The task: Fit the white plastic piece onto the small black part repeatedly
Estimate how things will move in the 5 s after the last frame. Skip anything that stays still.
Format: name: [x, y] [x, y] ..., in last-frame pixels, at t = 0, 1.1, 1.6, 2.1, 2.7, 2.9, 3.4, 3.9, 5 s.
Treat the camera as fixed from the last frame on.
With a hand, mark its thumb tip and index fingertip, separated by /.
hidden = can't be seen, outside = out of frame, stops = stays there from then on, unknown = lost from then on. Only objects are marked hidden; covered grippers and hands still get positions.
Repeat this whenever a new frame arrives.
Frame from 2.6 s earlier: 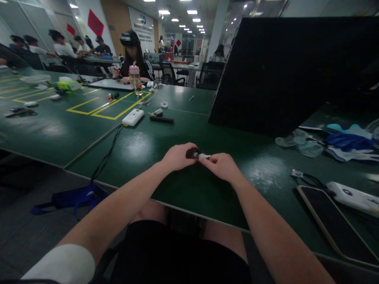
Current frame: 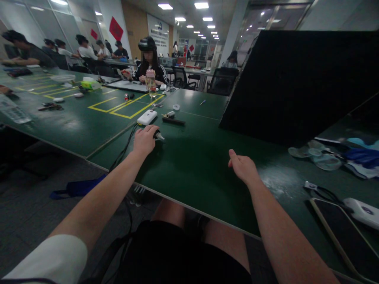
small black plastic part: [155, 134] [200, 139] [212, 139] [198, 146] [203, 155] stops
white pointed plastic piece: [160, 137] hidden [226, 163] [222, 169] [229, 159] [222, 162] [222, 161] [219, 158] [214, 160]
small white round gear: hidden [180, 164] [180, 164] [207, 179] [216, 157] [211, 157] [208, 159] [206, 158] [205, 157]
left hand: [153, 138]/[160, 128] [199, 142]/[197, 134] [215, 145]/[210, 135] [200, 152]/[201, 141] [204, 161]/[206, 149] [207, 164]/[209, 152] stops
right hand: [230, 149]/[230, 166] [228, 151]/[228, 164] [218, 163]/[218, 158] [210, 172]/[213, 167] [218, 160]/[219, 159] [213, 160]/[212, 161] [215, 158]/[211, 157] [222, 153]/[218, 153] [221, 153]/[227, 168]

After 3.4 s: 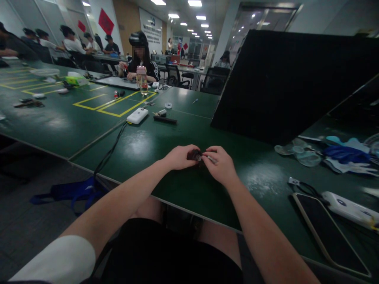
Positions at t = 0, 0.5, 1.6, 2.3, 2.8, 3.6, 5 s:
small black plastic part: [194, 155] [195, 155] [194, 154] [180, 149] [143, 137] [159, 131] [190, 149]
white pointed plastic piece: [212, 159] [209, 156] [204, 158] [190, 151] [151, 139] hidden hidden
small white round gear: [199, 158] [198, 157] [196, 156] [182, 150] hidden hidden [200, 163]
left hand: [197, 162]/[200, 151] [197, 162]/[198, 151] [196, 162]/[198, 151] [182, 154]/[184, 144] [142, 143]/[147, 133] [161, 131]/[157, 126] [192, 153]/[191, 143]
right hand: [205, 157]/[201, 156] [212, 151]/[208, 152] [211, 152]/[217, 166] [220, 147]/[222, 165] [219, 147]/[221, 165] [222, 147]/[220, 165] [201, 165]/[200, 162]

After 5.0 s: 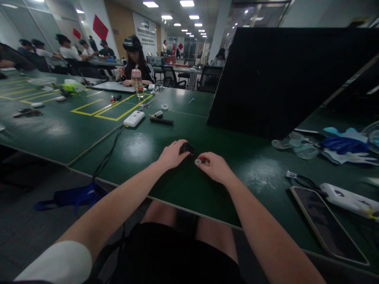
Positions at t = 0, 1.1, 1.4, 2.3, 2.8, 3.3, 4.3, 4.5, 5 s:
small black plastic part: [187, 148] [191, 156] [189, 154] [189, 153] [189, 153] [189, 154] [144, 139] [135, 137] [130, 131]
white pointed plastic piece: hidden hidden hidden [202, 158] [200, 155] [198, 156] [153, 141] [143, 137] [147, 141]
small white round gear: [198, 162] [196, 158] [192, 155] [191, 155] [192, 154] [192, 155] [147, 140] [137, 138] [144, 148]
left hand: [188, 152]/[187, 142] [194, 162]/[196, 151] [191, 158]/[193, 148] [191, 158]/[193, 147] [191, 158]/[193, 148] [192, 159]/[193, 150] [149, 145]/[148, 136] [137, 142]/[137, 133] [132, 134]/[130, 126]
right hand: [198, 164]/[197, 161] [199, 154]/[197, 153] [202, 151]/[203, 153] [200, 162]/[201, 154] [203, 156]/[201, 154] [199, 153]/[202, 162] [228, 141]/[223, 160] [227, 141]/[223, 160] [224, 142]/[222, 161]

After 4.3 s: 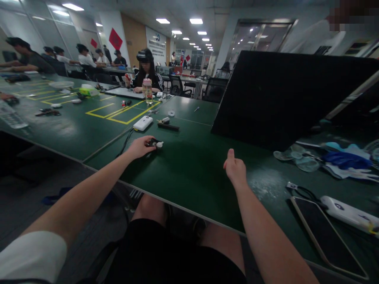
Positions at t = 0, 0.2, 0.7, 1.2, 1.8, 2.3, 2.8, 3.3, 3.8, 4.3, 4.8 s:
small black plastic part: [152, 143] [143, 140] [140, 134] [171, 136] [223, 162] [191, 142] [194, 157] stops
white pointed plastic piece: [160, 144] [151, 141] [155, 144] hidden hidden hidden hidden [208, 155] [216, 157] [203, 160] [203, 161]
small white round gear: [154, 144] [145, 141] [152, 151] hidden hidden [200, 170] [203, 162] [196, 159] stops
left hand: [156, 148]/[156, 140] [146, 145]/[146, 136] [141, 137]/[140, 129] [171, 137]/[168, 135] [227, 167]/[221, 158] [193, 144]/[189, 138] [195, 162]/[198, 152] [195, 162]/[197, 153] [194, 162]/[196, 152] [195, 163]/[196, 154] [195, 164]/[196, 154]
right hand: [231, 149]/[225, 167] [230, 149]/[225, 167] [227, 149]/[224, 167] [230, 149]/[226, 167] [242, 148]/[230, 165] [202, 166]/[207, 162] [203, 163]/[202, 162] [210, 154]/[207, 147] [213, 159]/[214, 158] [205, 159]/[205, 160] [214, 152]/[216, 164]

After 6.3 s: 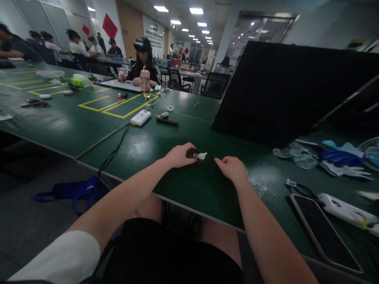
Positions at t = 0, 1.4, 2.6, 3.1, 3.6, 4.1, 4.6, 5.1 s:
small black plastic part: [192, 154] [147, 128] [190, 130] [190, 145] [193, 150] [193, 151] [195, 154] [198, 157]
white pointed plastic piece: [203, 156] [155, 139] stops
small white round gear: [195, 155] [147, 154] [147, 154] [197, 172] [203, 165] [205, 165] [202, 159] [200, 159]
left hand: [196, 161]/[195, 150] [148, 128]/[143, 124] [192, 132]/[187, 126] [192, 150]/[191, 139] [194, 155]/[196, 144] [194, 156]/[196, 145] [196, 159]/[200, 149] [198, 163]/[203, 152]
right hand: [215, 159]/[220, 167] [216, 159]/[220, 167] [211, 159]/[212, 154] [198, 169]/[199, 164] [202, 165]/[202, 165] [205, 163]/[206, 164] [205, 159]/[203, 159] [215, 151]/[218, 151]

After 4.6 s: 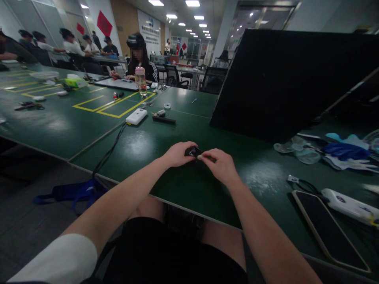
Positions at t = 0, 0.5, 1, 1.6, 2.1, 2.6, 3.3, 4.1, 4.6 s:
small black plastic part: [192, 152] [195, 155] [193, 150] [194, 152] [193, 153] [192, 152] [169, 144] [138, 128] [184, 137]
white pointed plastic piece: [151, 138] [151, 138] [220, 165] [208, 155] [202, 156] [203, 156] [177, 146] [153, 141] hidden
small white round gear: [200, 157] [198, 157] [194, 151] [194, 153] [195, 154] [195, 155] [171, 145] [145, 136] hidden
left hand: [194, 158]/[198, 147] [196, 161]/[200, 150] [193, 155]/[194, 145] [193, 157]/[196, 147] [195, 160]/[197, 150] [195, 160]/[197, 149] [172, 150]/[174, 139] [142, 131]/[138, 122] [185, 140]/[182, 132]
right hand: [202, 158]/[200, 157] [213, 149]/[216, 148] [214, 169]/[217, 160] [213, 152]/[212, 151] [206, 154]/[205, 154] [212, 147]/[210, 155] [215, 154]/[215, 160] [213, 156]/[214, 161] [216, 152]/[216, 160]

